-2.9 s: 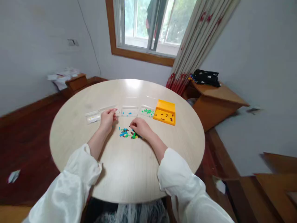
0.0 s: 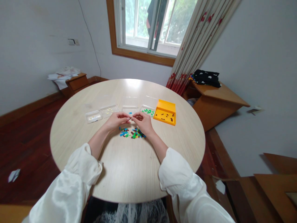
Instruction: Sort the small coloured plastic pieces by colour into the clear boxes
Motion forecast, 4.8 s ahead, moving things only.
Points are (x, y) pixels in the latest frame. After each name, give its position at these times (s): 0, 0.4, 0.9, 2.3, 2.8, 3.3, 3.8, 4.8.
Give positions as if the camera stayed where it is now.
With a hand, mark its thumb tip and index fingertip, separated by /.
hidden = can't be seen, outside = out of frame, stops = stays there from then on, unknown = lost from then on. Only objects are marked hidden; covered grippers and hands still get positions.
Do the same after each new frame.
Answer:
small brown plastic piece: (130, 118) (130, 118) (131, 116) (155, 106) hidden hidden hidden hidden
left hand: (131, 120)/(129, 118) (131, 120)/(130, 118) (131, 118)/(129, 117) (127, 115)/(126, 115) (126, 114)/(124, 114) stops
right hand: (131, 118)/(133, 117) (130, 117)/(133, 117) (131, 116)/(134, 116) (153, 106)/(154, 106) (173, 106)/(169, 109) (132, 132)/(133, 131) (132, 134)/(133, 134) (131, 136)/(131, 136)

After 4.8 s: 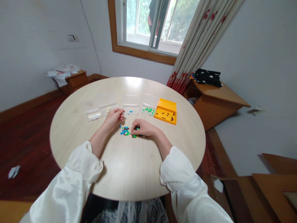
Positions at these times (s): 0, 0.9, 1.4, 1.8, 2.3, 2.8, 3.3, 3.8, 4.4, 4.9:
small brown plastic piece: hidden (131, 128) (133, 117) (148, 107) (145, 107) (144, 108) (163, 108) hidden hidden hidden
right hand: (132, 134)/(132, 135) (131, 130)/(132, 129) (131, 119)/(133, 117) (149, 104)/(150, 105) (146, 108)/(148, 103) (144, 110)/(144, 105) (163, 105)/(164, 101) (178, 108)/(180, 103) (137, 127)/(137, 126) (138, 129)/(137, 129)

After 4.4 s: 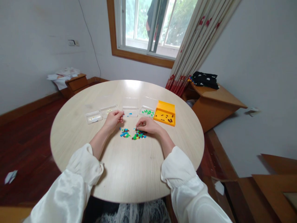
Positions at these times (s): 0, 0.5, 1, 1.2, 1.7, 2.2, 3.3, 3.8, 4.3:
small dark brown plastic brick: hidden (136, 130) (135, 120) (132, 121) (132, 120) (131, 120) hidden hidden hidden
left hand: (125, 112)/(123, 116) (126, 112)/(124, 115) (131, 115)/(128, 119) (134, 120)/(131, 122) (133, 121)/(130, 120) (134, 122)/(129, 120) (125, 112)/(122, 115) stops
right hand: (137, 129)/(136, 128) (137, 131)/(136, 131) (135, 121)/(135, 121) (133, 121)/(133, 123) (132, 121)/(130, 120) (132, 122)/(129, 121) (140, 123)/(138, 123) (138, 128)/(136, 128) (138, 128)/(138, 128)

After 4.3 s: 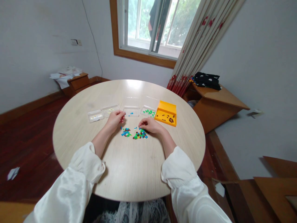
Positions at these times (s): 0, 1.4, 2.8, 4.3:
left hand: (126, 113)/(125, 115) (132, 116)/(128, 118) (131, 116)/(128, 118) (135, 118)/(132, 122)
right hand: (139, 128)/(139, 128) (142, 114)/(141, 116) (142, 124)/(141, 124) (135, 118)/(134, 120)

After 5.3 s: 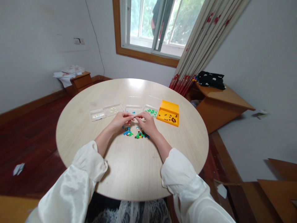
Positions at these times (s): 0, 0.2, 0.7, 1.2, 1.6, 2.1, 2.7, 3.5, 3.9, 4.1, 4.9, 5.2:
small dark brown plastic brick: (135, 117) (135, 117) (134, 117) (161, 106) (173, 109) hidden hidden hidden hidden hidden hidden hidden
left hand: (136, 118)/(134, 120) (136, 118)/(134, 121) (136, 118)/(132, 122) (134, 113)/(130, 117) (136, 119)/(133, 121) (137, 129)/(138, 129) (135, 122)/(135, 123) (137, 121)/(136, 122) (120, 104)/(118, 107) (117, 104)/(115, 105) (112, 105)/(111, 104) (123, 107)/(123, 109)
right hand: (137, 117)/(134, 119) (137, 118)/(135, 119) (136, 119)/(134, 120) (162, 106)/(162, 108) (172, 109)/(171, 108) (153, 112)/(150, 111) (152, 112)/(149, 112) (151, 113)/(148, 113) (151, 114)/(148, 113) (150, 114)/(147, 114) (135, 126)/(132, 125) (135, 125)/(135, 126)

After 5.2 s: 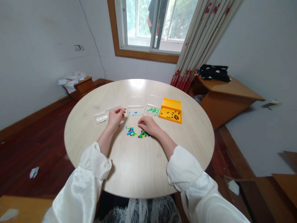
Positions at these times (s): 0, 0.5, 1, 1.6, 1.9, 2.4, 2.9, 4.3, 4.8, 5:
small blue plastic piece: (138, 125) (142, 116) (140, 117) (139, 117) (139, 118) (138, 117) (138, 117) hidden hidden hidden
left hand: (125, 109)/(126, 110) (135, 117)/(137, 115) (142, 119)/(141, 119) (142, 118)/(140, 120) (141, 118)/(140, 120) (140, 117)/(139, 119) (140, 118)/(138, 118) (129, 109)/(130, 111) (127, 110)/(128, 111) (126, 110)/(128, 111)
right hand: (139, 125)/(138, 126) (144, 118)/(140, 118) (141, 117)/(141, 118) (141, 118)/(139, 119) (142, 118)/(139, 119) (140, 118)/(138, 118) (140, 118)/(137, 118) (143, 116)/(140, 114) (144, 123)/(144, 125) (143, 126)/(143, 126)

